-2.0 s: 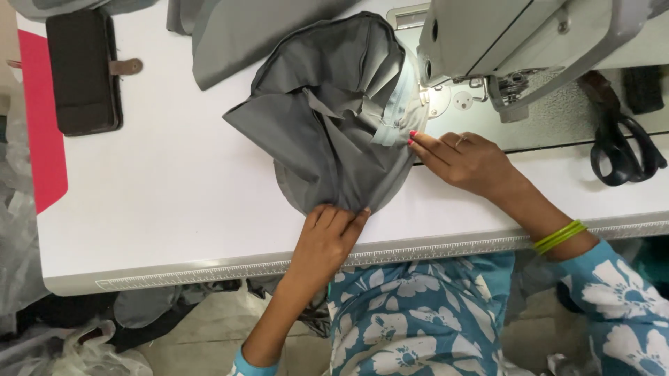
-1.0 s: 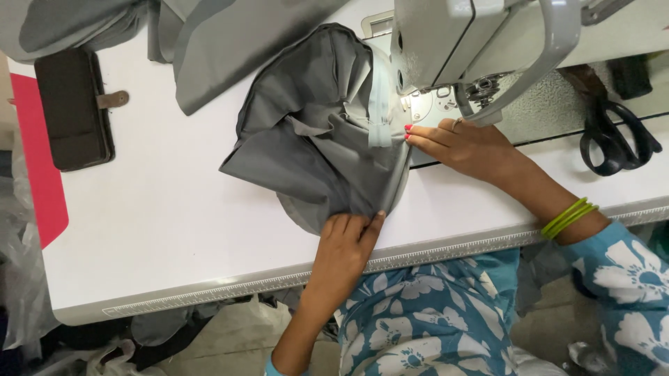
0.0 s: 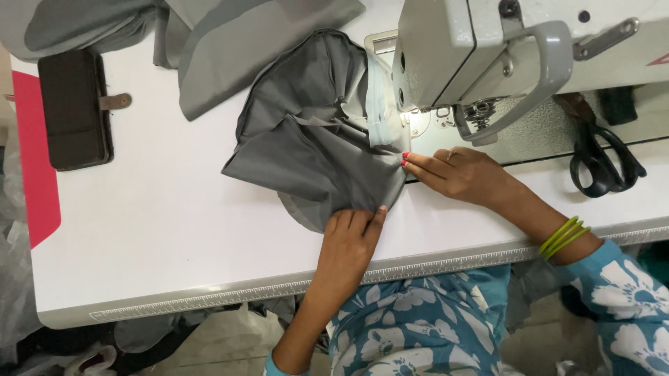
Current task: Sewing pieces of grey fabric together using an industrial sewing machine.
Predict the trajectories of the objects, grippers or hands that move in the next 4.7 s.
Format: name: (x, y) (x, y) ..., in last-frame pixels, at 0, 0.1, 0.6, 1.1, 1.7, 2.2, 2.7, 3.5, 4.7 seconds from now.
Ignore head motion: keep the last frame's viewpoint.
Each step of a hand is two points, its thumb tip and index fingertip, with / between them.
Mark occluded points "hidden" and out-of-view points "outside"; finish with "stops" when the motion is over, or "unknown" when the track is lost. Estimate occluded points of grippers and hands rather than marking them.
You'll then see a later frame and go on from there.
grey fabric piece with zipper: (326, 131) (327, 131) (322, 127) (319, 122) (321, 116) (320, 112) (322, 107) (313, 107) (310, 106)
left hand: (370, 236)/(382, 206) (370, 235)/(382, 205) (379, 218)/(387, 190) (384, 212)/(392, 184) (390, 191)/(392, 166) (398, 169)/(398, 159) (398, 162)/(400, 151) (366, 175)/(375, 164) (365, 196)/(372, 180)
right hand: (431, 169)/(405, 161) (432, 169)/(405, 160) (437, 149)/(402, 139) (430, 170)/(403, 163) (433, 158)/(406, 146) (423, 153)/(404, 147) (425, 151)/(411, 142) (410, 161)/(398, 153) (410, 164)/(397, 155)

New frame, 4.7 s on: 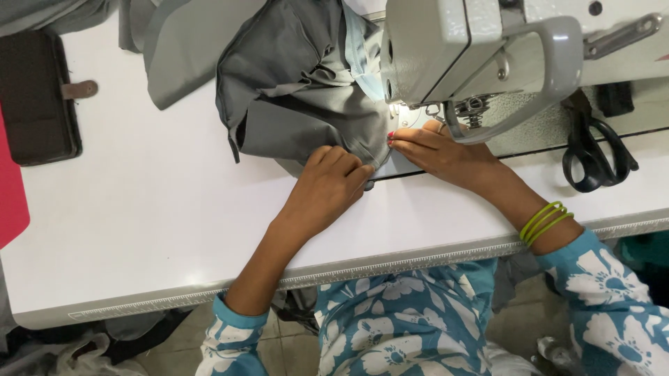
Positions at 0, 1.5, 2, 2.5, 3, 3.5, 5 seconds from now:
grey fabric piece with zipper: (305, 86) (314, 89) (317, 95) (319, 99) (326, 97) (298, 121) (280, 114)
left hand: (362, 185)/(370, 169) (381, 158)/(392, 141) (393, 143)/(395, 118) (397, 142)/(395, 117) (268, 121)/(236, 86) (264, 235)/(229, 210) (383, 149)/(382, 142)
right hand: (411, 151)/(398, 141) (420, 135)/(407, 115) (421, 133)/(410, 114) (421, 128)/(413, 108) (426, 126)/(423, 107) (347, 225)/(362, 163) (311, 230)/(332, 184)

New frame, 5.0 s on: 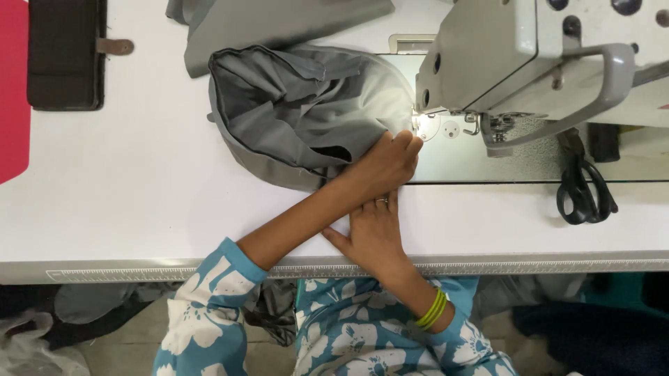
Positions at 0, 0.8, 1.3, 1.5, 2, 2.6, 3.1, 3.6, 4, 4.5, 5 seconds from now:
grey fabric piece with zipper: (311, 115) (314, 120) (315, 122) (317, 119) (316, 122) (317, 126) (320, 125) (324, 124) (319, 124) (324, 125) (328, 132)
left hand: (401, 163)/(401, 158) (416, 153)/(414, 149) (408, 160)/(415, 144) (409, 160)/(417, 140) (412, 149)/(416, 141) (410, 164)/(415, 155) (414, 153)/(419, 145) (404, 164)/(409, 147) (409, 165)/(408, 156) (416, 153)/(414, 152) (305, 178)/(284, 135)
right hand: (324, 230)/(350, 188) (342, 231)/(356, 192) (344, 231)/(358, 190) (345, 230)/(358, 189) (354, 226)/(367, 187) (355, 225)/(366, 185) (358, 225)/(369, 187) (356, 230)/(371, 188) (357, 226)/(368, 188) (370, 220)/(379, 184) (354, 236)/(372, 195)

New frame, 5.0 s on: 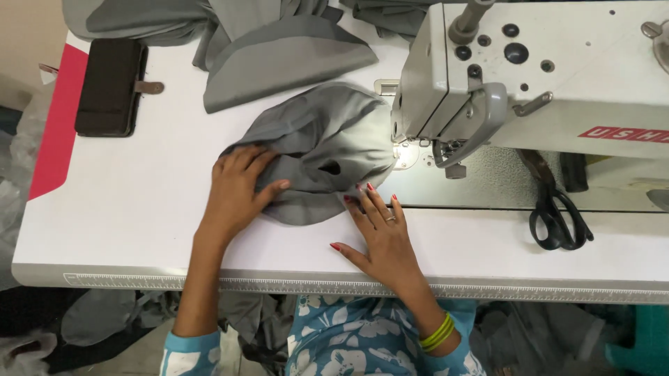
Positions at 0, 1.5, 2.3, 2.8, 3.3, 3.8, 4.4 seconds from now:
left hand: (293, 190)/(277, 153) (181, 217)/(177, 214) (248, 209)/(242, 201) (250, 212)/(244, 204) (269, 240)/(275, 224) stops
right hand: (335, 245)/(353, 208) (297, 209)/(282, 197) (289, 233)/(283, 224) (284, 236)/(281, 228) (295, 237)/(292, 228) (320, 223)/(309, 212) (315, 242)/(311, 229)

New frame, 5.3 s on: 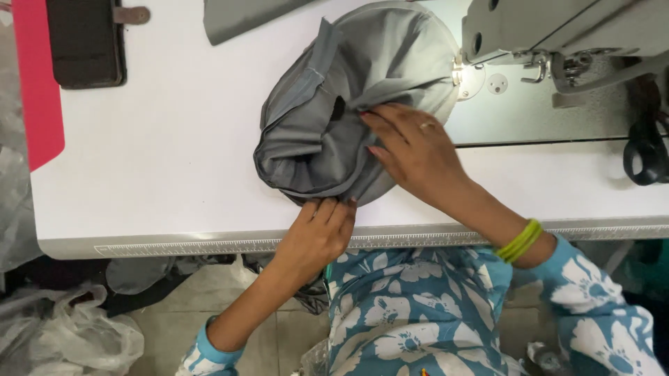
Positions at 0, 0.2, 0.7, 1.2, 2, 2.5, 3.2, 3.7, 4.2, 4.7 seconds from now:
grey fabric piece with zipper: (353, 107) (353, 105) (356, 116) (355, 118) (360, 118) (366, 120) (371, 120) (373, 107) stops
left hand: (339, 224)/(349, 199) (337, 223)/(345, 198) (334, 225)/(353, 203) (337, 225)/(351, 204) (360, 234)/(379, 206) (373, 234)/(390, 204) (387, 233)/(405, 203) (413, 209)/(418, 187) (415, 208)/(422, 186) (419, 204)/(427, 181)
right hand: (375, 153)/(369, 121) (357, 173)/(341, 135) (458, 123)/(437, 107) (475, 131)/(451, 117) (474, 120)/(452, 105) (474, 137)/(452, 127) (484, 137)/(456, 122) (486, 121)/(455, 106) (482, 138)/(458, 128) (486, 138)/(460, 123)

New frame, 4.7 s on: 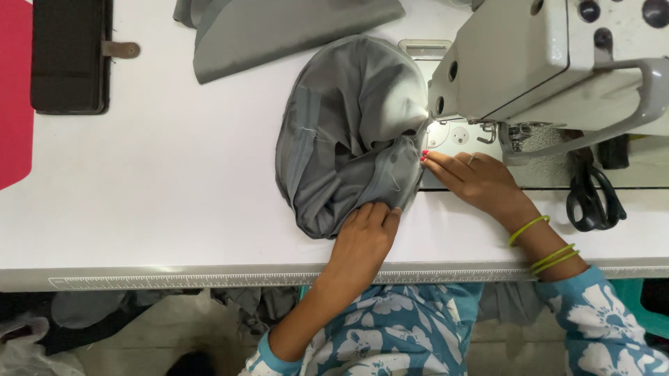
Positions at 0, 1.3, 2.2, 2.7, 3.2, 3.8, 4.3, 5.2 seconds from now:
grey fabric piece with zipper: (351, 136) (349, 117) (349, 113) (350, 104) (351, 103) (356, 94) (355, 92) (352, 89)
left hand: (387, 231)/(395, 209) (392, 210)/(398, 184) (398, 209)/(399, 186) (405, 195)/(405, 176) (404, 196)/(407, 171) (415, 176)/(415, 169) (386, 203)/(392, 175) (397, 193)/(402, 165)
right hand: (449, 172)/(426, 158) (446, 163)/(419, 151) (441, 158)/(423, 151) (440, 148)/(423, 140) (441, 164)/(417, 152) (443, 154)/(423, 140) (439, 163)/(420, 151) (436, 155)/(425, 145)

